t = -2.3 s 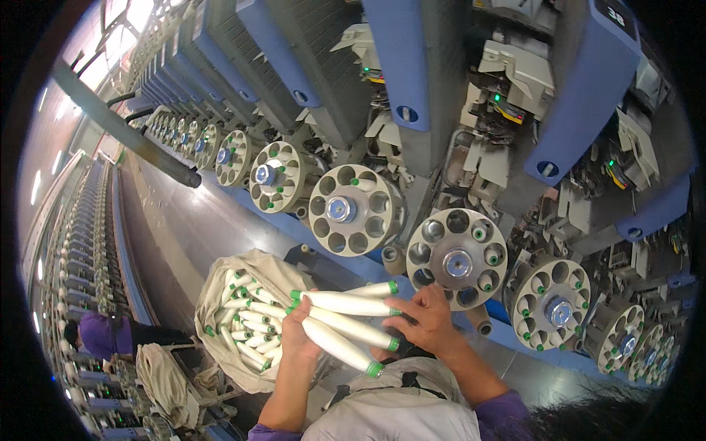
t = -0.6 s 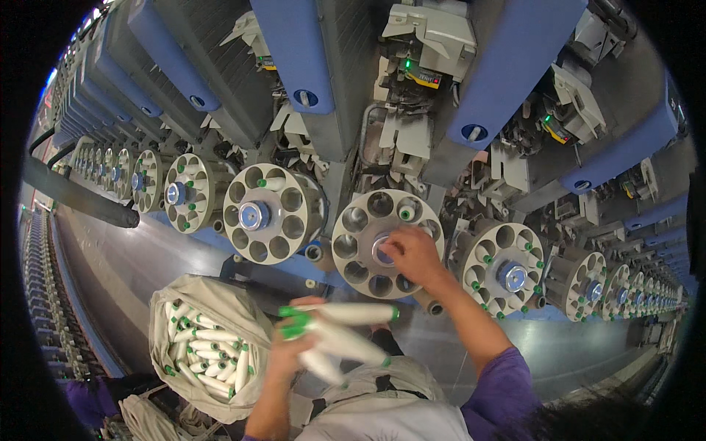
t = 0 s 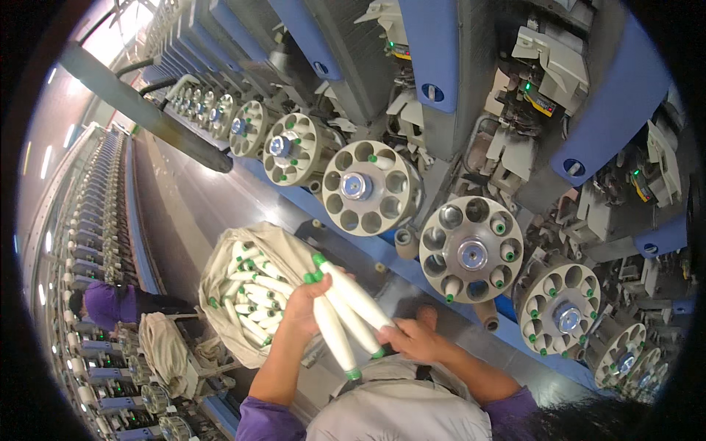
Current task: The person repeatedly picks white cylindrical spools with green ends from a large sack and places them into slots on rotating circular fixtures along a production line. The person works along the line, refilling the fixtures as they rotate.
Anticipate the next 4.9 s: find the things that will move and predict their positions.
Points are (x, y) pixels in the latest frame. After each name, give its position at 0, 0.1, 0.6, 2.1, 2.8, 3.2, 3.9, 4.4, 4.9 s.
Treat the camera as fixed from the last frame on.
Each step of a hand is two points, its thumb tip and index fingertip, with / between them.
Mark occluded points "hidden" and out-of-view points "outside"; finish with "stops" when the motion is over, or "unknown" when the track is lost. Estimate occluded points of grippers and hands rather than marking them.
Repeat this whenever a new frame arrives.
bunch of white green-tipped spools: (346, 315) (359, 326) (345, 318) (338, 352) (368, 302) (297, 294) (297, 265) (302, 268) (346, 278)
left hand: (334, 280)/(346, 274) (333, 285)/(346, 282) (304, 290)/(314, 282) (357, 355)/(359, 331) (340, 258)/(357, 256) (273, 260)/(281, 257) (256, 245)/(267, 241) (266, 234)/(277, 236) (299, 247)/(306, 249)
right hand: (383, 328)/(385, 337) (398, 343)/(399, 352) (486, 284)/(475, 293) (441, 276)/(437, 274) (407, 294)/(407, 284) (334, 304)/(337, 312) (313, 284)/(307, 297) (426, 308)/(418, 316) (357, 304)/(358, 301)

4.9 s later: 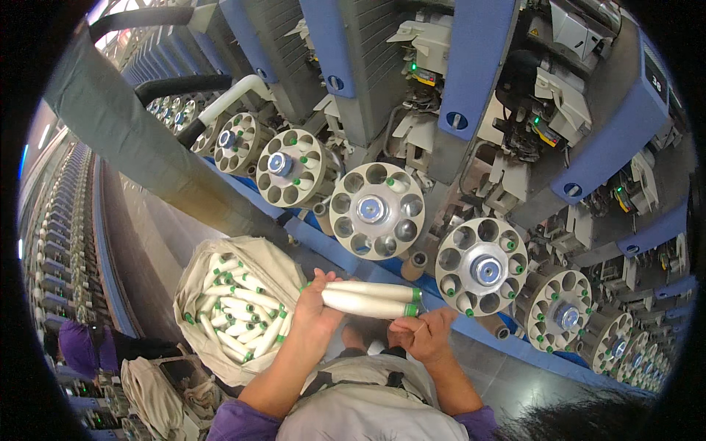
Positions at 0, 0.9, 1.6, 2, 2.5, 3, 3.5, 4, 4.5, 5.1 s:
cloth sack of spools on a cart: (239, 309) (239, 309) (239, 309) (237, 311) (243, 311) (200, 270) stops
bunch of white green-tipped spools: hidden hidden hidden hidden hidden (230, 289) (192, 318) (199, 314) (203, 298) (222, 296)
pair of white green-tipped spools: hidden hidden hidden hidden hidden (245, 279) (214, 277) hidden hidden hidden
left hand: (314, 269)/(322, 272) (325, 263)/(334, 257) (485, 339)/(488, 328) (225, 343)/(225, 341) (230, 295)/(227, 301) (219, 280)/(221, 287) (188, 294)/(196, 288) (186, 292)/(204, 284) (177, 273)/(193, 264) (202, 273)/(215, 262)
right hand: (392, 324)/(397, 321) (434, 317)/(430, 317) (492, 286)/(497, 278) (281, 317)/(280, 313) (255, 277)/(258, 269) (245, 281)/(239, 269) (212, 252)/(219, 240) (217, 317)/(236, 317) (109, 243)/(68, 204) (162, 277)/(143, 238)

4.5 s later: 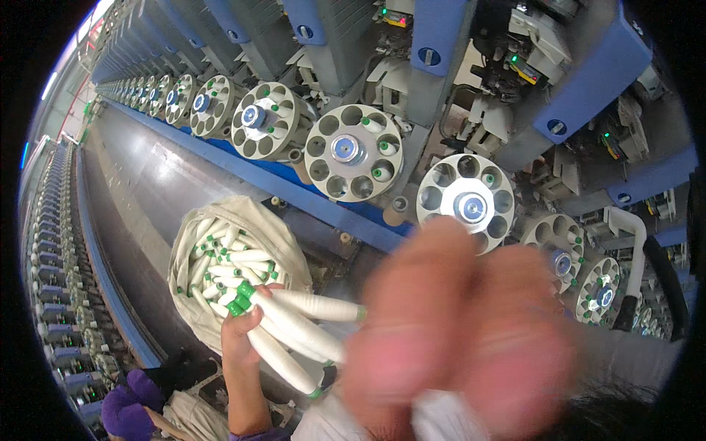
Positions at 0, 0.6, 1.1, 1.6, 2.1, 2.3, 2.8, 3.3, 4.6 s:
bunch of white green-tipped spools: (295, 331) (324, 324) (325, 330) (334, 313) (342, 320) (333, 322) (332, 308) (351, 293) (403, 272)
left hand: (253, 310)/(263, 289) (292, 303)/(297, 282) (275, 303)/(287, 288) (284, 304)/(289, 290) (295, 295)/(303, 284) (287, 296)/(296, 285) (297, 295)/(304, 274) (326, 285)/(322, 268) (393, 254)/(387, 238)
right hand: (501, 437)/outside (505, 393)/(402, 367) (387, 314)/(382, 305) (386, 305)/(384, 327) (412, 323)/(409, 332) (431, 319)/(431, 326) (400, 277)/(397, 282) (421, 256)/(416, 268) (442, 196)/(456, 189)

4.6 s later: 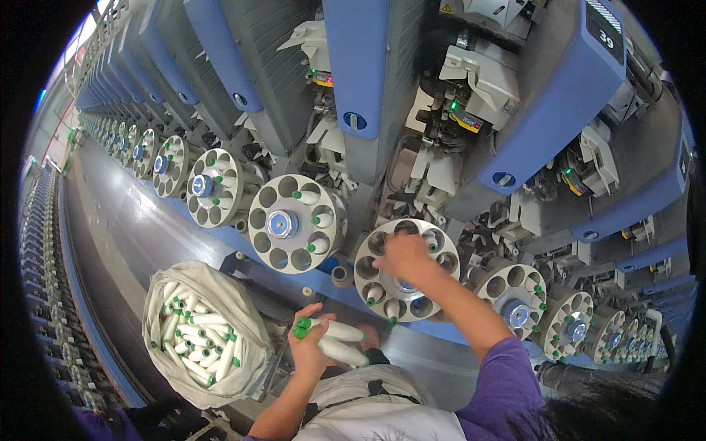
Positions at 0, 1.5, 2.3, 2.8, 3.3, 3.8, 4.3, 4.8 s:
bunch of white green-tipped spools: (334, 340) (235, 302) (293, 307) (319, 318) (434, 284) hidden hidden hidden
left hand: (323, 324)/(317, 307) (199, 269)/(208, 273) (254, 272)/(266, 278) (282, 277)/(295, 278) (425, 268)/(425, 264) (422, 268)/(433, 282) (196, 329)/(196, 325) (194, 342)/(194, 342)
right hand: (375, 260)/(392, 250) (295, 331)/(297, 326) (321, 362)/(320, 369) (476, 331)/(467, 327) (480, 314)/(470, 319) (516, 268)/(516, 272) (375, 274)/(374, 265) (200, 310)/(213, 305)

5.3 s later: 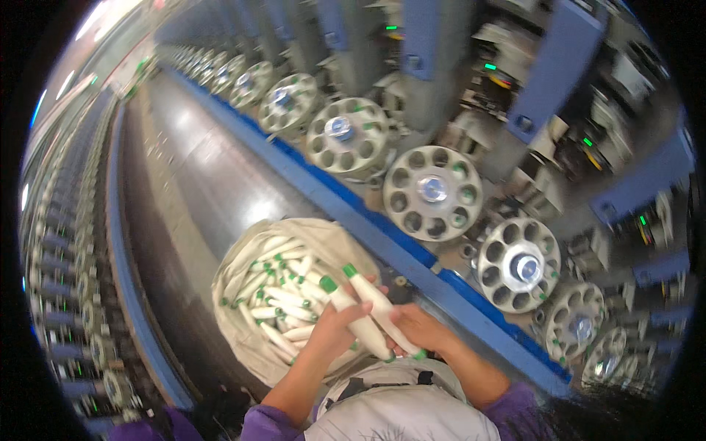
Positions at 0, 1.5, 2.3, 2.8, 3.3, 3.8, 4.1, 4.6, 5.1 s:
pair of white green-tipped spools: (372, 316) (525, 326) (582, 344) hidden hidden hidden hidden hidden hidden
left hand: (360, 302)/(363, 284) (520, 300)/(523, 292) (588, 354)/(589, 345) (542, 356)/(554, 338) (568, 337)/(577, 308) (587, 317)/(592, 313) (572, 310)/(573, 299) (569, 321)/(568, 309) (562, 337)/(560, 334)
right hand: (384, 314)/(383, 321) (580, 340)/(576, 340) (609, 343)/(609, 342) (571, 331)/(571, 319) (585, 331)/(596, 312) (607, 324)/(610, 321) (584, 335)/(580, 332) (573, 330)/(561, 328) (599, 343)/(598, 340)

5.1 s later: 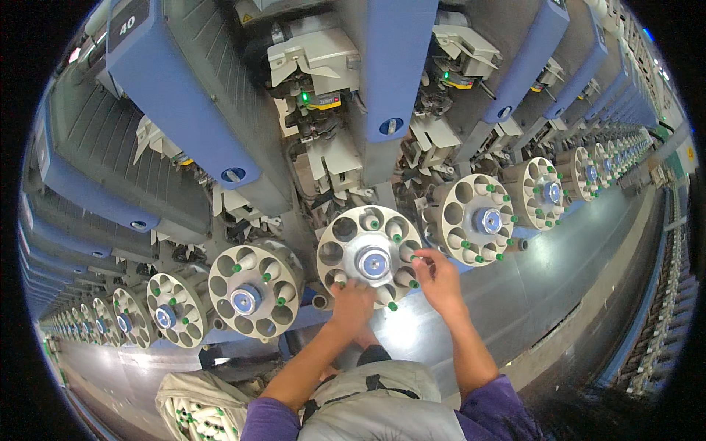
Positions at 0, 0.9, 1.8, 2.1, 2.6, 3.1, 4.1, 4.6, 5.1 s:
cloth sack of spools on a cart: (203, 410) (203, 410) (203, 410) (203, 410) (203, 410) (203, 410) (210, 426) (218, 421) (218, 421)
bunch of white green-tipped spools: hidden hidden hidden hidden hidden hidden hidden (218, 423) outside
left hand: (371, 295)/(368, 292) (315, 326)/(310, 305) (323, 337)/(325, 318) (315, 314)/(315, 297) (355, 259)/(365, 251) (364, 255)/(363, 265) outside (206, 416)/(218, 425) outside
right hand: (415, 262)/(417, 256) (381, 280)/(376, 273) (385, 268)/(389, 267) (394, 256)/(395, 263) (417, 270)/(418, 266) (408, 296)/(407, 291) (213, 391)/(211, 383) (190, 406)/(184, 406) (208, 420)/(201, 411)

